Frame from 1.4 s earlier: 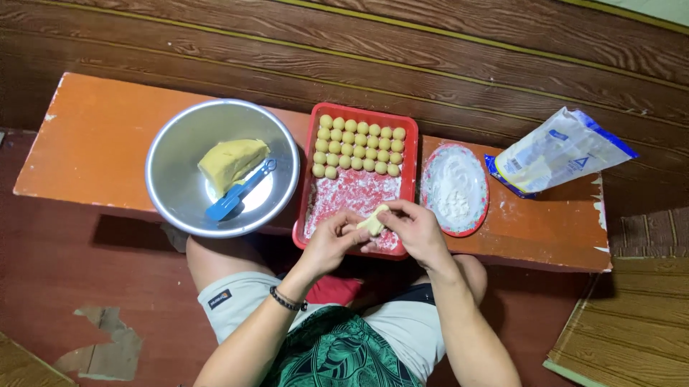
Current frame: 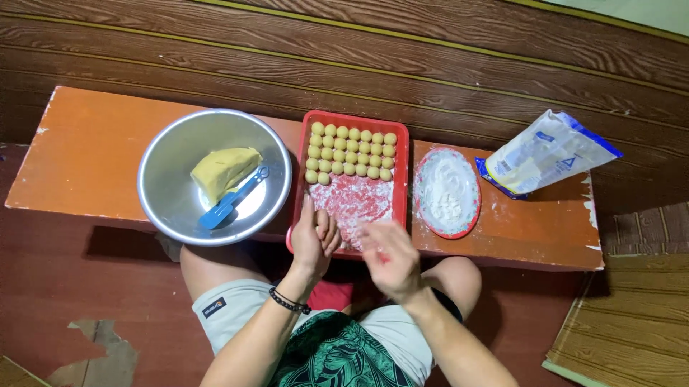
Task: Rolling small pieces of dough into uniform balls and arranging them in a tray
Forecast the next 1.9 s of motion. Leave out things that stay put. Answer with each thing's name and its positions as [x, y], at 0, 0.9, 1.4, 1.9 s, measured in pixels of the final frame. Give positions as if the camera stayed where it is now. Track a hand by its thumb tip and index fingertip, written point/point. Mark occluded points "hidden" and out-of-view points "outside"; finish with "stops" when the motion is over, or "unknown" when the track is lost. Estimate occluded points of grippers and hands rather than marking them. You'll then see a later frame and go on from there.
left hand: [305, 198]/[319, 237] [334, 216]/[365, 206] [348, 216]/[377, 206] [341, 225]/[373, 212]
right hand: [359, 238]/[352, 230] [337, 253]/[339, 192] [328, 268]/[332, 213] [314, 277]/[319, 220]

